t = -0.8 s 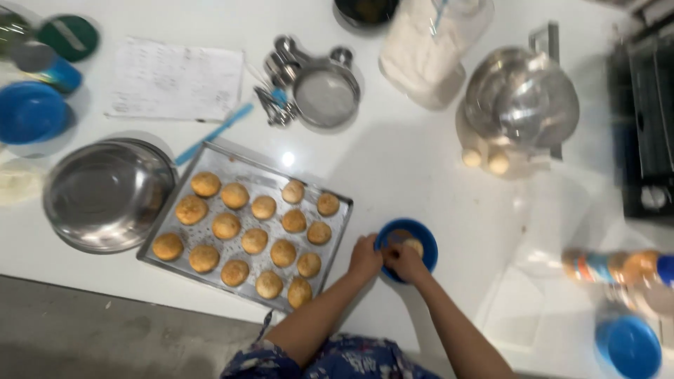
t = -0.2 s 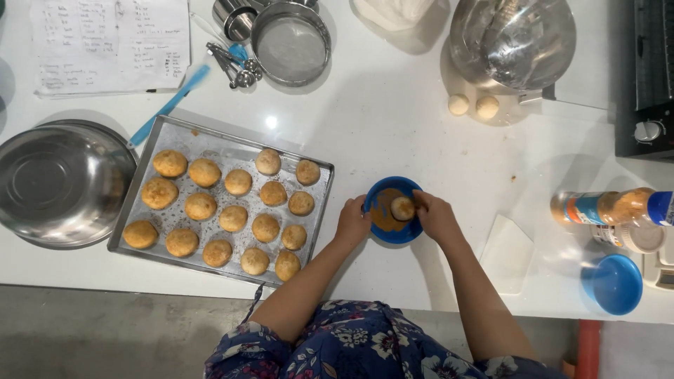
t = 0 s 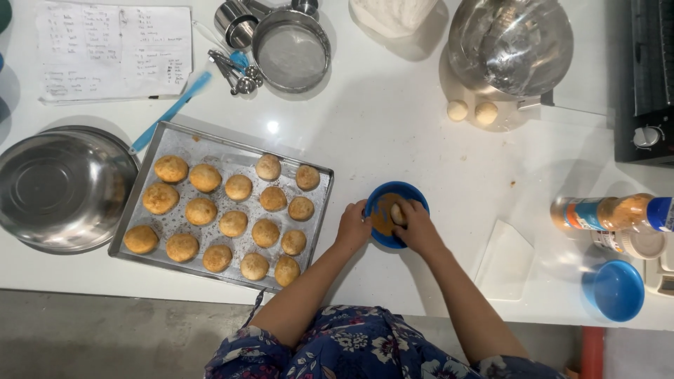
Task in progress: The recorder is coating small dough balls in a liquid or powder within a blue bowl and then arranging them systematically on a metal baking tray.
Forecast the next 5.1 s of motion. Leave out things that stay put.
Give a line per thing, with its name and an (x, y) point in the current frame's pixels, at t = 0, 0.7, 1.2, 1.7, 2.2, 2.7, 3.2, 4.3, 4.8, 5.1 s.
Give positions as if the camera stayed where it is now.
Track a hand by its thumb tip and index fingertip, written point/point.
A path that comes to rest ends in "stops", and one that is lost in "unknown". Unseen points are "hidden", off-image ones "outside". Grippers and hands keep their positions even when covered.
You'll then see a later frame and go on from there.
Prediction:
round dough ball: (398, 214) (386, 217) (387, 215) (400, 218) (395, 223) (394, 224) (393, 228) (411, 228) (359, 214) (225, 166)
left hand: (369, 218)/(370, 203) (369, 218)/(369, 203) (377, 213)/(378, 198) (375, 211)/(372, 195) (374, 217)/(375, 199) (372, 219)/(372, 202) (371, 219)/(372, 202) (400, 211)/(402, 209) (359, 197)/(363, 204) (220, 150)/(223, 153)
right hand: (394, 231)/(398, 199) (402, 212)/(401, 201) (381, 220)/(380, 205) (400, 222)/(407, 199) (402, 220)/(411, 207) (396, 220)/(400, 214) (390, 244)/(392, 208) (421, 208)/(401, 213) (408, 233)/(402, 234) (406, 221)/(398, 222)

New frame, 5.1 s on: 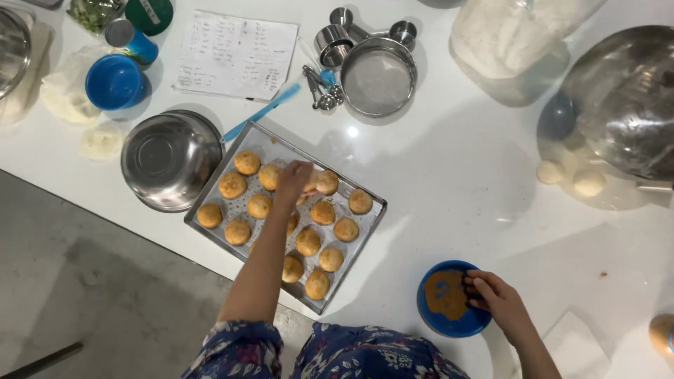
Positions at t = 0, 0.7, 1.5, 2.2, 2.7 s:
left hand: (310, 165)/(312, 167) (296, 163)/(284, 159) (301, 193)/(295, 186) (327, 205)/(319, 186) (332, 231)/(313, 215)
right hand: (478, 278)/(469, 275) (525, 245)/(517, 242) (556, 218)/(546, 214) (547, 227)/(537, 222) (538, 236)/(528, 232)

